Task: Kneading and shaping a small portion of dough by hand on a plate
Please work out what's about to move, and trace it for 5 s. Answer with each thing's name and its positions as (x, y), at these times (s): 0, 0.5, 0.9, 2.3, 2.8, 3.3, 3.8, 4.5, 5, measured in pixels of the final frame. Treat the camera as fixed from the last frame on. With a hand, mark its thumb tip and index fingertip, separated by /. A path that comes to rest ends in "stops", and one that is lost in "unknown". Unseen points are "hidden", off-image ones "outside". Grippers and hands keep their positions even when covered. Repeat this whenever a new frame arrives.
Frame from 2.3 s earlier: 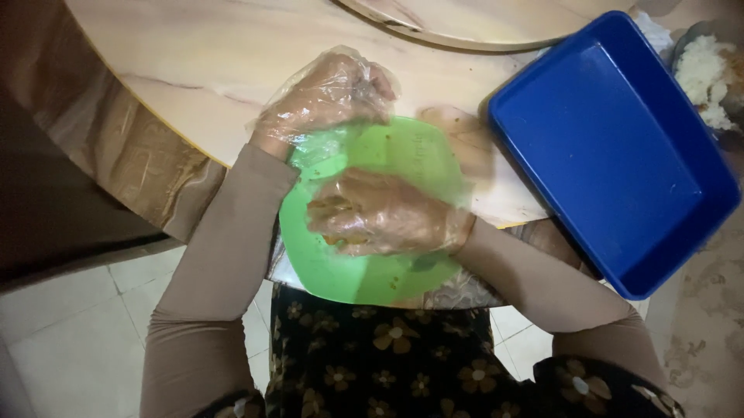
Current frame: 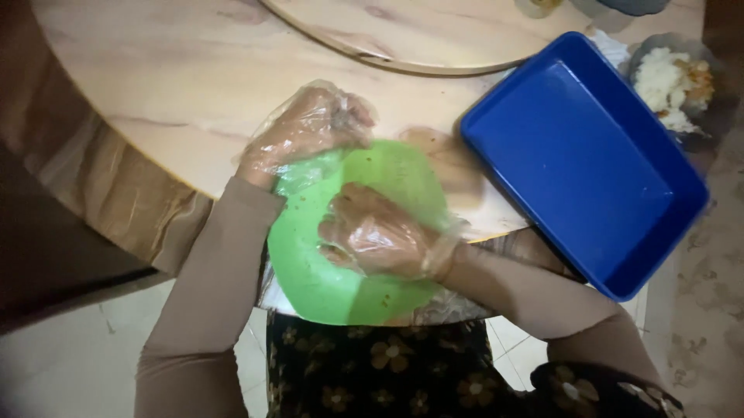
lump of yellow-brown dough: (349, 238) (349, 233) (358, 241) (358, 226) (351, 251) (361, 237) (354, 246) (359, 237) (350, 228)
left hand: (363, 127)/(351, 130) (369, 149)/(375, 130) (378, 145)/(376, 132) (413, 287)/(426, 283) (358, 156)/(378, 128) (367, 146)/(372, 139) (381, 140)/(382, 142) (379, 140)/(374, 146) (385, 138)/(382, 142)
right hand: (343, 231)/(340, 237) (324, 276)/(313, 216) (325, 280)/(316, 252) (433, 176)/(414, 75) (319, 252)/(301, 233) (357, 225)/(365, 227) (334, 239)/(336, 232) (331, 260)/(312, 226) (352, 227)/(329, 217)

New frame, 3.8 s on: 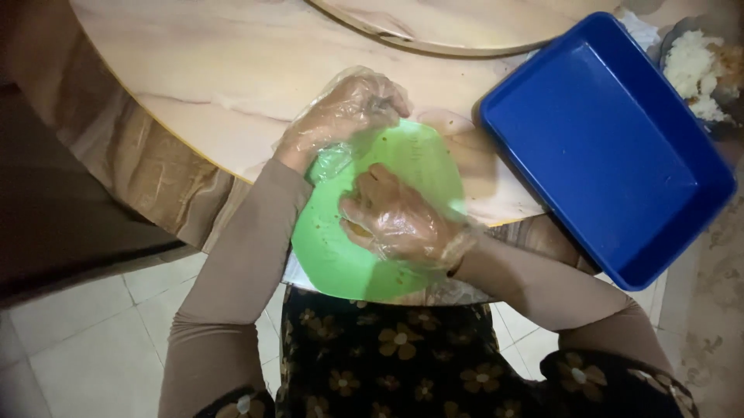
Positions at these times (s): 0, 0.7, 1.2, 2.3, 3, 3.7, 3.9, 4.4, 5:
lump of yellow-brown dough: (367, 222) (372, 212) (364, 203) (362, 192) (361, 207) (344, 217) (347, 210) (360, 238) (375, 200)
left hand: (398, 115)/(399, 117) (395, 114)/(390, 120) (401, 113)/(398, 116) (399, 115)/(395, 117) (399, 116)/(398, 120) (391, 112)/(382, 99) (403, 111)/(399, 114) (398, 123)/(407, 111) (399, 116)/(392, 113)
right hand: (348, 212)/(350, 204) (345, 232)/(327, 198) (366, 200)/(344, 190) (330, 187)/(341, 203) (406, 188)/(356, 184) (346, 243)/(317, 195) (400, 208)/(315, 211) (342, 268)/(314, 222) (356, 222)/(343, 196)

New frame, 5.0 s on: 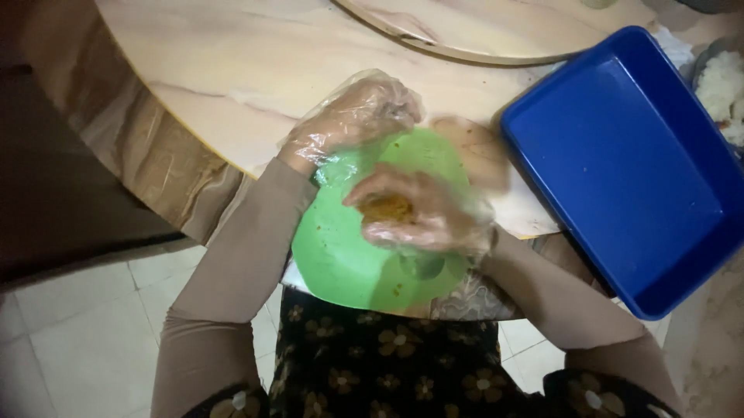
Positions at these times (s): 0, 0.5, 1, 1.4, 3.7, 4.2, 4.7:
lump of yellow-brown dough: (386, 209) (384, 238) (368, 223) (372, 240) (363, 226) (414, 128) (360, 228)
left hand: (418, 124)/(411, 120) (417, 122)/(412, 122) (421, 125)/(411, 127) (416, 130)/(422, 121) (396, 113)/(385, 89) (375, 115)/(399, 99) (379, 103)/(392, 110)
right hand: (365, 232)/(354, 204) (384, 272)/(355, 193) (337, 231)/(349, 221) (337, 267)/(336, 220) (453, 252)/(368, 196) (388, 131)/(396, 107) (331, 230)/(354, 235)

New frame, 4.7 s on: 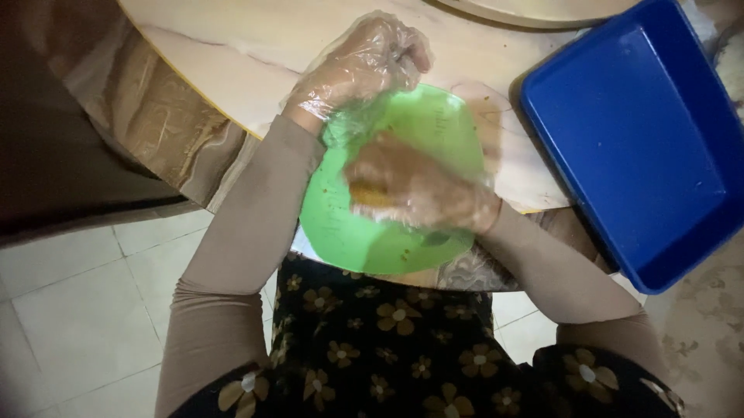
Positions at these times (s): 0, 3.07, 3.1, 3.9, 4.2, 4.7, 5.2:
lump of yellow-brown dough: (373, 192) (417, 181) (419, 179) (426, 176) (433, 178) (434, 173) (428, 162)
left hand: (394, 58)/(409, 67) (450, 221)/(440, 179) (449, 221)/(442, 183) (457, 168)/(440, 177) (454, 217)/(455, 177) (465, 190)/(459, 175) (448, 157)/(440, 159)
right hand: (345, 192)/(365, 200) (424, 103)/(417, 117) (425, 102)/(418, 116) (426, 107)/(424, 122) (434, 104)/(428, 114) (439, 99)/(432, 105) (444, 103)/(427, 113)

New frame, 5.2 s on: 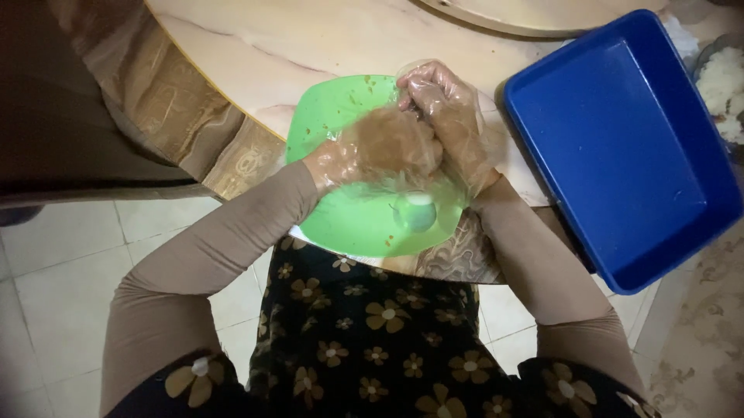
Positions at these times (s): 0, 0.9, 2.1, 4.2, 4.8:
lump of yellow-brown dough: (413, 153) (409, 161) (406, 154) (373, 167) (362, 171)
left hand: (432, 149)/(425, 151) (424, 174)/(415, 147) (420, 152)/(421, 155) (363, 67)/(361, 33) (391, 85)/(389, 67)
right hand: (413, 82)/(400, 93) (405, 85)/(400, 90) (406, 82)/(397, 79) (352, 182)/(342, 151) (352, 158)/(351, 152)

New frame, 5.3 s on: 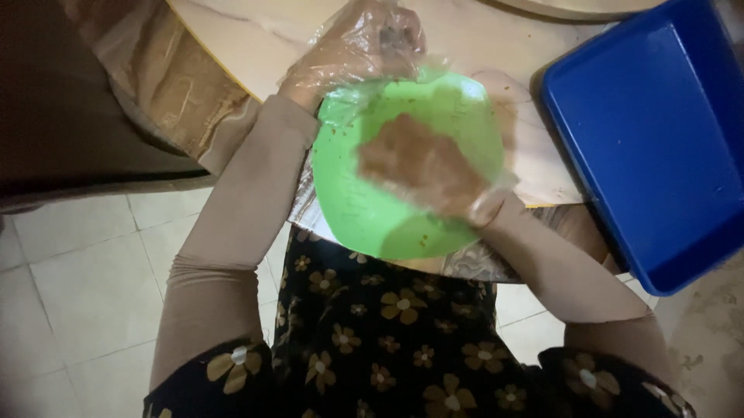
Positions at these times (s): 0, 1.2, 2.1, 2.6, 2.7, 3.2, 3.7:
lump of yellow-brown dough: (389, 160) (399, 121) (433, 137) (400, 168) (396, 168) (407, 151) (387, 182)
left hand: (420, 73)/(416, 56) (408, 64)/(412, 58) (392, 40)/(406, 47) (428, 79)/(419, 65) (428, 77)/(417, 65) (395, 42)/(402, 43) (427, 82)/(421, 65)
right hand: (370, 158)/(363, 152) (365, 127)/(371, 126) (388, 158)/(390, 130) (378, 165)/(381, 155) (389, 150)/(379, 148) (378, 173)/(377, 155) (378, 173)/(388, 185)

